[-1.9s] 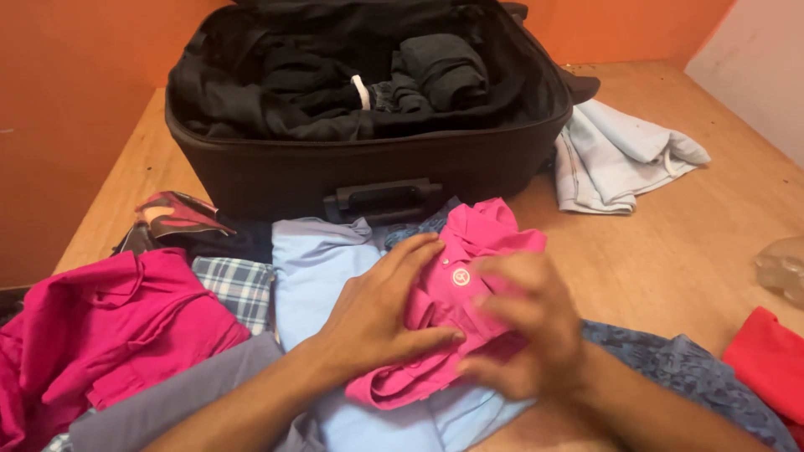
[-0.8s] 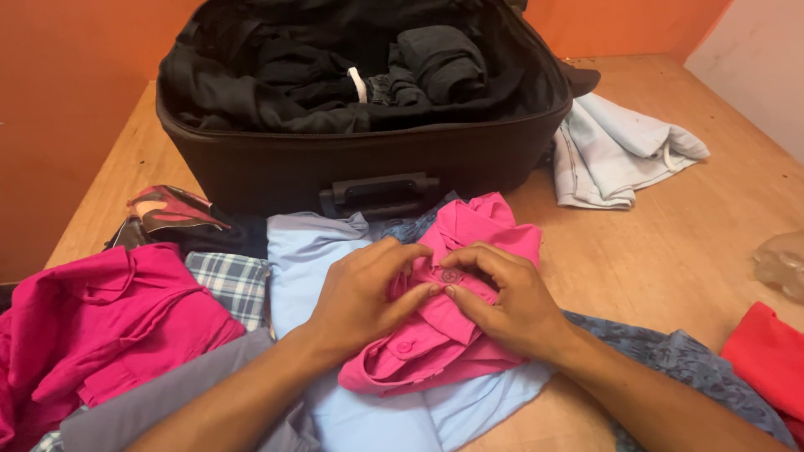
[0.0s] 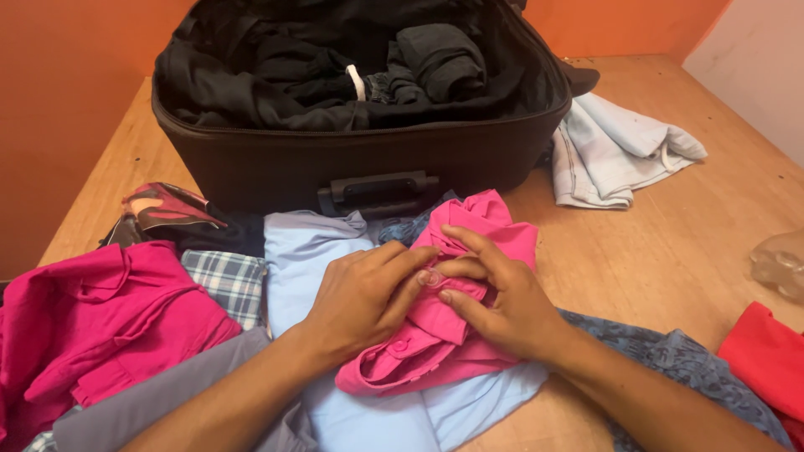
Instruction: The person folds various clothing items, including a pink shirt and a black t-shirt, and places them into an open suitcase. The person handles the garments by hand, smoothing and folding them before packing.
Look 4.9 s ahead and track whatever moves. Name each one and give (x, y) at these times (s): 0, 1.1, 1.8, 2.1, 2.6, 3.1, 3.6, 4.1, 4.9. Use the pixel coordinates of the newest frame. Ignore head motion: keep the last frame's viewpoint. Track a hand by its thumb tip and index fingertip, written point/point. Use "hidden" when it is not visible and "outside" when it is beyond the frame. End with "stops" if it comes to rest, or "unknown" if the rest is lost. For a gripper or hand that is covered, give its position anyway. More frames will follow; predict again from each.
bright pink trousers: (440, 301) (456, 293) (452, 296) (451, 293) (453, 294) (455, 292) (459, 301) (452, 304) (451, 303)
left hand: (425, 276)/(434, 250) (425, 323)/(393, 305) (428, 297)/(421, 287) (436, 306)/(407, 296) (441, 319)/(415, 294) (427, 310)/(422, 302) (426, 316)/(417, 318) (419, 298)/(417, 291) (419, 293)/(418, 287)
right hand: (446, 299)/(447, 231) (493, 247)/(481, 239) (445, 317)/(446, 284) (448, 305)/(450, 286) (448, 313)/(450, 293) (442, 303)/(447, 290) (450, 283)/(454, 290) (442, 295)/(444, 274) (446, 287)/(452, 294)

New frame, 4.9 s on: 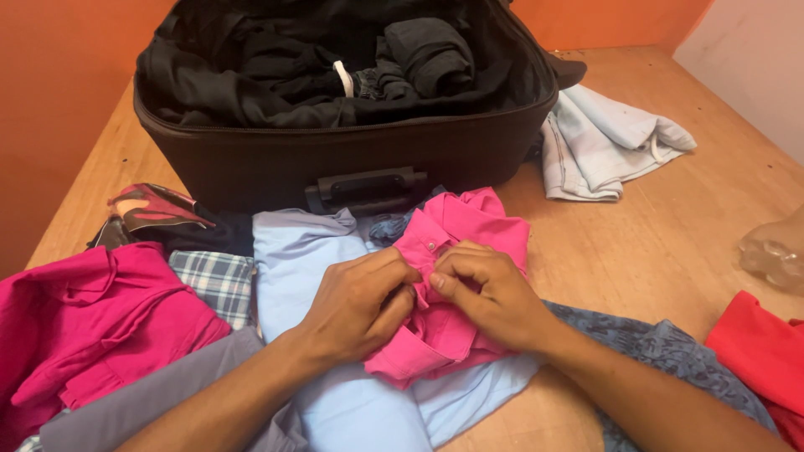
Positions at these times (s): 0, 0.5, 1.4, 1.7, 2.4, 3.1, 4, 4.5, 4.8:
bright pink trousers: (440, 299) (437, 299) (436, 285) (433, 285) (435, 282) stops
left hand: (407, 290)/(406, 283) (402, 286)/(405, 275) (413, 297)/(392, 287) (420, 305)/(415, 280) (415, 282)/(404, 295) (408, 268)/(400, 283) (410, 289)/(417, 292) (414, 300)/(424, 300) (410, 301)/(427, 292)
right hand: (436, 283)/(442, 290) (435, 285)/(440, 282) (432, 298)/(434, 263) (439, 295)/(445, 274) (420, 317)/(466, 307) (416, 319)/(439, 297) (421, 310)/(437, 293) stops

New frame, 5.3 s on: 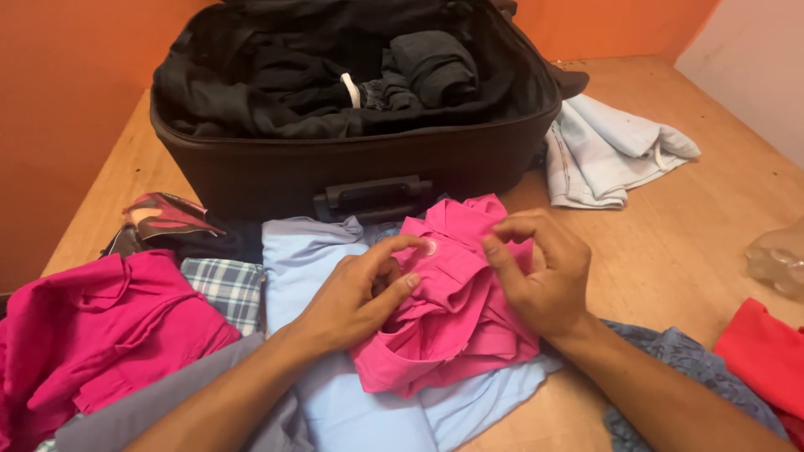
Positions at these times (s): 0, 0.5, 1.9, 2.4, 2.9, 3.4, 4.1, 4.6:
bright pink trousers: (450, 299) (459, 300) (417, 298) (395, 304) (404, 299) (409, 299) (454, 278) (445, 290)
left hand: (413, 283)/(422, 250) (460, 374)/(433, 255) (383, 298)/(370, 275) (370, 302)/(360, 269) (390, 296)/(370, 269) stops
right hand: (486, 240)/(499, 231) (468, 244)/(491, 216) (498, 270)/(468, 221) (458, 355)/(404, 322) (465, 283)/(451, 271) (492, 305)/(476, 250) (628, 162)/(657, 137) (510, 274)/(533, 191)

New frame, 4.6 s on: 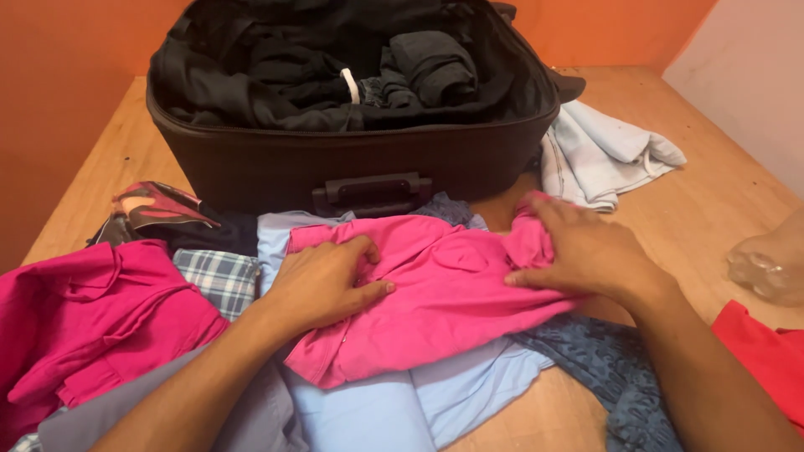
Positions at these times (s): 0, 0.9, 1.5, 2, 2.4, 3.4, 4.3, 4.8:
bright pink trousers: (442, 286) (476, 272) (465, 249) (453, 250) (445, 245) (406, 236) (410, 223) (400, 184)
left hand: (387, 290)/(368, 263) (395, 369)/(373, 266) (365, 271)/(371, 251) (469, 386)/(455, 354) (450, 332)/(405, 280) (312, 203)/(297, 193) (260, 165)/(232, 151) (256, 169)/(224, 159)
right hand: (507, 272)/(531, 191) (567, 180)/(599, 139) (484, 303)/(466, 268) (483, 287)/(453, 254) (479, 291)/(454, 266) (477, 299)/(443, 246) (525, 279)/(518, 223) (640, 160)/(658, 140)

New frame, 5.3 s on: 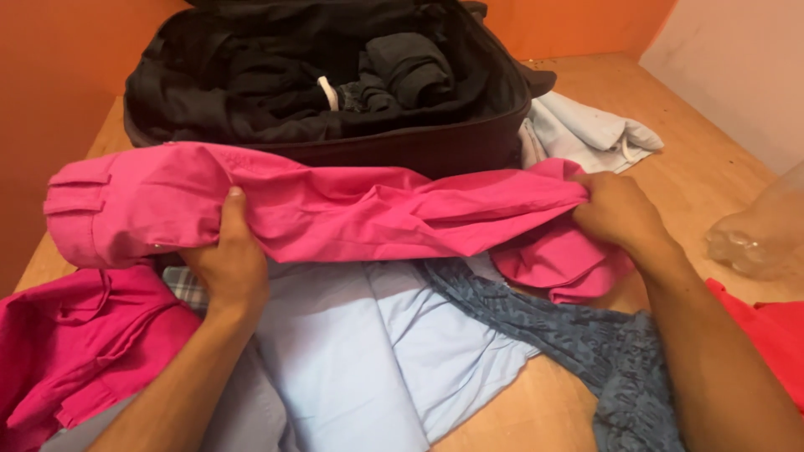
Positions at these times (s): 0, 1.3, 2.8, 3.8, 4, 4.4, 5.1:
bright pink trousers: (364, 213) (395, 235) (472, 264) stops
left hand: (234, 192)/(194, 188) (200, 202)/(190, 186) (415, 324)/(392, 253) (391, 314)/(343, 307) stops
right hand: (577, 209)/(565, 191) (546, 252)/(530, 248) (542, 221)/(589, 200) (576, 193)/(605, 140) (582, 175)/(616, 141) (548, 198)/(566, 184) (600, 150)/(650, 135)

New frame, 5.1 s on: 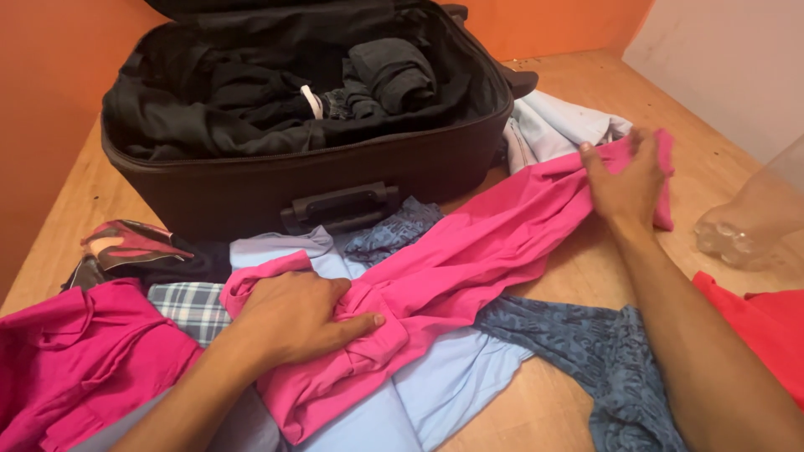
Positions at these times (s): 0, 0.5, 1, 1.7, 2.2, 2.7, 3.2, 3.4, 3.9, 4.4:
left hand: (375, 324)/(325, 320) (375, 324)/(327, 321) (374, 322)/(326, 319) (376, 324)/(332, 315) (376, 323)/(326, 320) (376, 323)/(331, 314) (365, 339)/(345, 310) stops
right hand: (585, 148)/(634, 132) (567, 178)/(622, 142) (567, 188)/(585, 165) (600, 164)/(638, 140) (629, 159)/(641, 133) (564, 184)/(601, 115) (570, 186)/(591, 147) (596, 152)/(621, 135) (619, 140)/(633, 144) (621, 133)/(617, 159)

